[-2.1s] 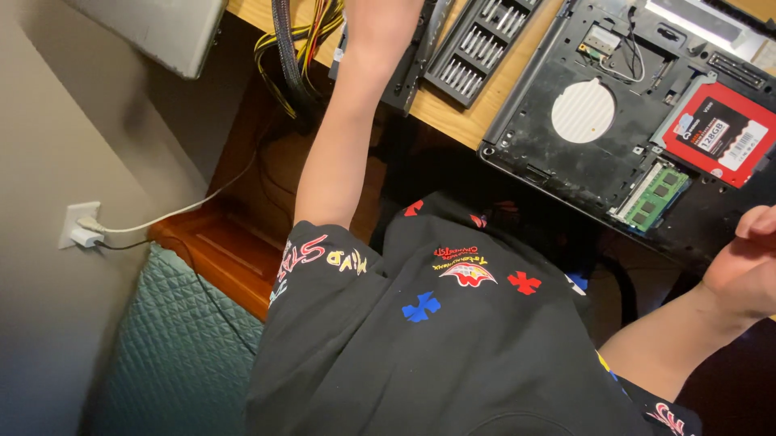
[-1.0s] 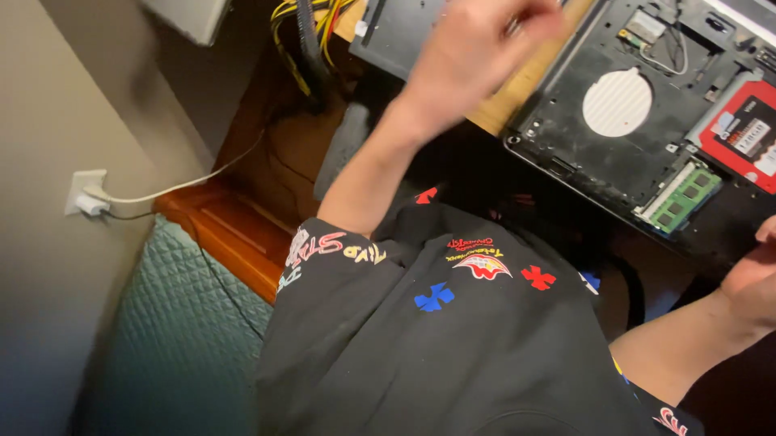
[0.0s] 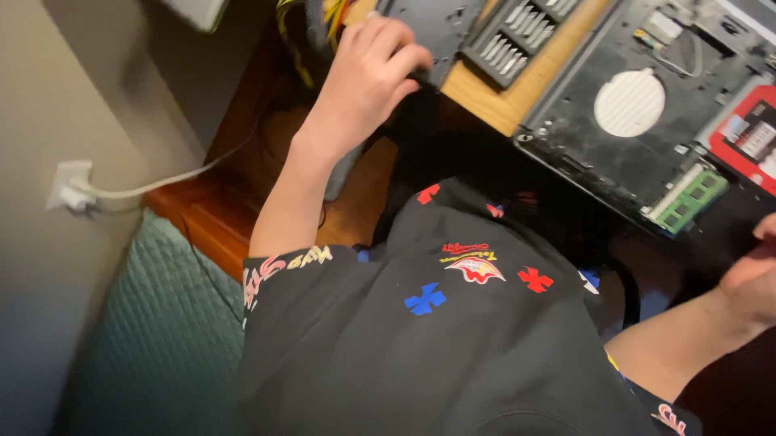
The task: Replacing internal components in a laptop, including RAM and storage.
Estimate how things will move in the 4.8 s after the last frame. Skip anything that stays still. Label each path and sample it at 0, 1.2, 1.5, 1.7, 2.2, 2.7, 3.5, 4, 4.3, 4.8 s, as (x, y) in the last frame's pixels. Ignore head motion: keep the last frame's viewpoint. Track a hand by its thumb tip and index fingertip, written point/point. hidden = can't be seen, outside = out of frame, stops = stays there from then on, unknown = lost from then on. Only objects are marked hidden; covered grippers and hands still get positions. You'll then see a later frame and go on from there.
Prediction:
black plastic tray of screws: (436, 18) (674, 126) (697, 134) stops
silver precision screwdriver: hidden outside outside outside outside outside outside outside outside (772, 212)
left hand: (410, 93)/(417, 70) (590, 233)/(622, 223) (640, 240)/(666, 216) (665, 134)/(684, 123) (698, 78)/(711, 64) (640, 143)/(653, 137) (680, 184)/(687, 175) (691, 142)/(687, 125) (692, 120)/(674, 124) (694, 66)/(674, 108)

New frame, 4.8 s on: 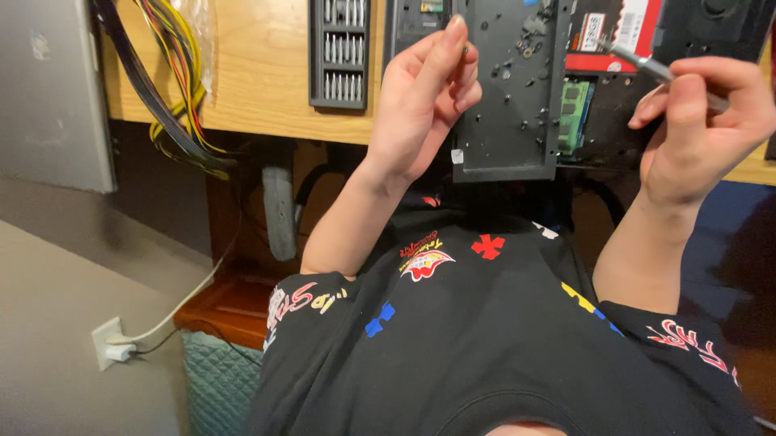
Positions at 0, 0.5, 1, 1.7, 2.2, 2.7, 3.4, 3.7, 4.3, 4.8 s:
black plastic tray of screws: (512, 68) (512, 72) (527, 63) (672, 80) (692, 75) stops
silver precision screwdriver: (661, 73) (626, 81) (549, 111) (740, 86) (643, 158) (654, 137) (624, 146) (623, 146) (654, 125) (647, 83)
left hand: (451, 34)/(470, 68) (453, 99)/(457, 111) (463, 106)/(472, 119) (622, 135)/(625, 137) (551, 84)/(568, 108) (569, 92)/(584, 103) (543, 128)/(548, 122) (544, 126)/(548, 119) (582, 170)/(589, 139) (518, 110)/(528, 75)
right hand: (688, 79)/(677, 86) (648, 85)/(616, 75) (585, 113)/(564, 111) (767, 106)/(746, 87) (676, 168)/(684, 150) (673, 157)/(685, 141) (642, 151)/(661, 140) (633, 159)/(649, 145) (674, 134)/(686, 128) (654, 89)/(661, 69)

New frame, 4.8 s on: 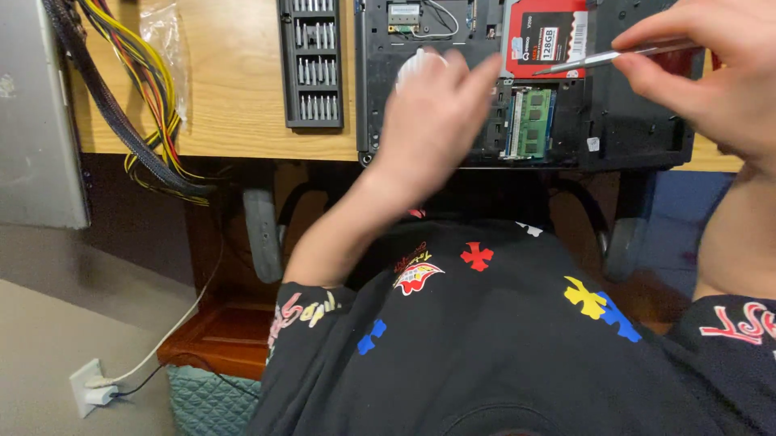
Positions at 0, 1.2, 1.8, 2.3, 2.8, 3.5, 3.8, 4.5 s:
silver precision screwdriver: (612, 56) (559, 75) hidden hidden (548, 66) (587, 54) (609, 57) (701, 208)
left hand: (488, 96)/(494, 59) (465, 86)/(506, 67) (471, 83)/(506, 69) (469, 83)/(505, 71) (471, 91)/(509, 72) (520, 104)/(531, 65) (541, 100)/(536, 88) (586, 193)/(580, 179)
right hand: (619, 61)/(625, 40) (562, 89)/(560, 67) (533, 81)/(560, 54) (533, 87)/(581, 63) (544, 89)/(554, 51) (594, 65)/(587, 43) (626, 68)/(621, 40) (667, 221)/(657, 211)

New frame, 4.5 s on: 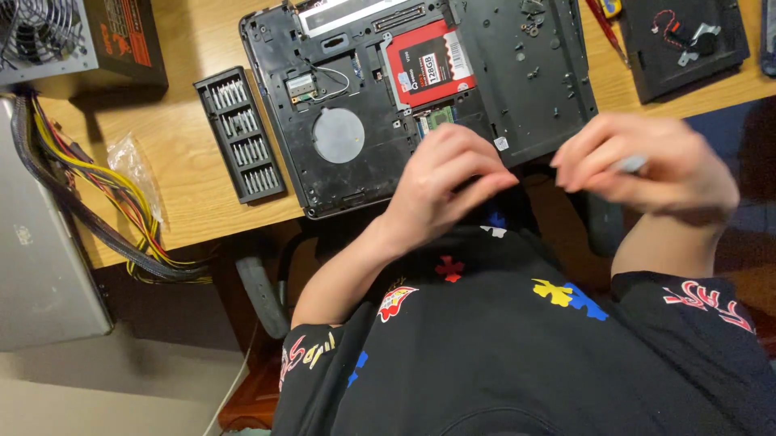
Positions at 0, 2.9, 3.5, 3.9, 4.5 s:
silver precision screwdriver: (618, 167) hidden (643, 33) (521, 170) (533, 180)
left hand: (507, 181)/(494, 170) (509, 190)/(509, 176) (493, 167)/(501, 155) (462, 177)/(470, 170) (441, 187)/(446, 177)

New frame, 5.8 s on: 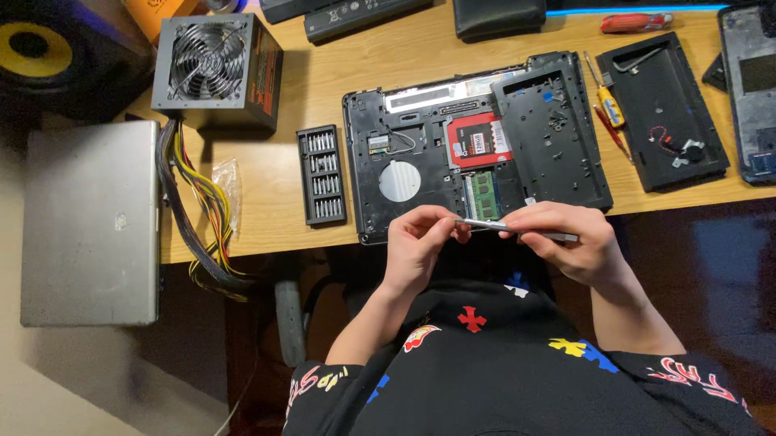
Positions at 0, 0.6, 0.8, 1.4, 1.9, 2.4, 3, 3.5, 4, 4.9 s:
silver precision screwdriver: (519, 229) (522, 227) (523, 226) (523, 222) (522, 224) (549, 170) (499, 164) (477, 175) hidden hidden
left hand: (449, 221)/(457, 220) (455, 228)/(459, 222) (459, 227)/(462, 220) (470, 241)/(466, 230) (479, 243)/(476, 228) (455, 216)/(455, 196) (442, 216)/(451, 188) (445, 218)/(452, 189) (447, 218)/(459, 186) (447, 214)/(462, 193)
right hand: (525, 237)/(516, 223) (531, 234)/(527, 224) (529, 232)/(530, 217) (534, 223)/(538, 214) (530, 223)/(534, 219) (565, 168)/(572, 160) (501, 169)/(501, 157) (479, 180)/(488, 165) (471, 177)/(495, 165) (470, 180)/(493, 168)

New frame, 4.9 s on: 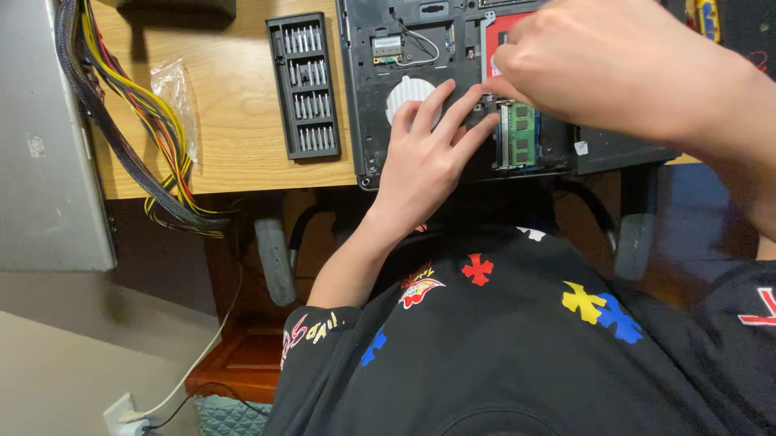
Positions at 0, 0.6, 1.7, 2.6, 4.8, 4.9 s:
left hand: (463, 135)/(488, 109) (466, 135)/(495, 109) (467, 140)/(492, 115) (466, 142)/(494, 119) (457, 154)/(490, 110) (457, 154)/(488, 112)
right hand: (506, 92)/(541, 77) (499, 90)/(527, 60) (506, 92)/(530, 60) (514, 92)/(550, 71) unknown

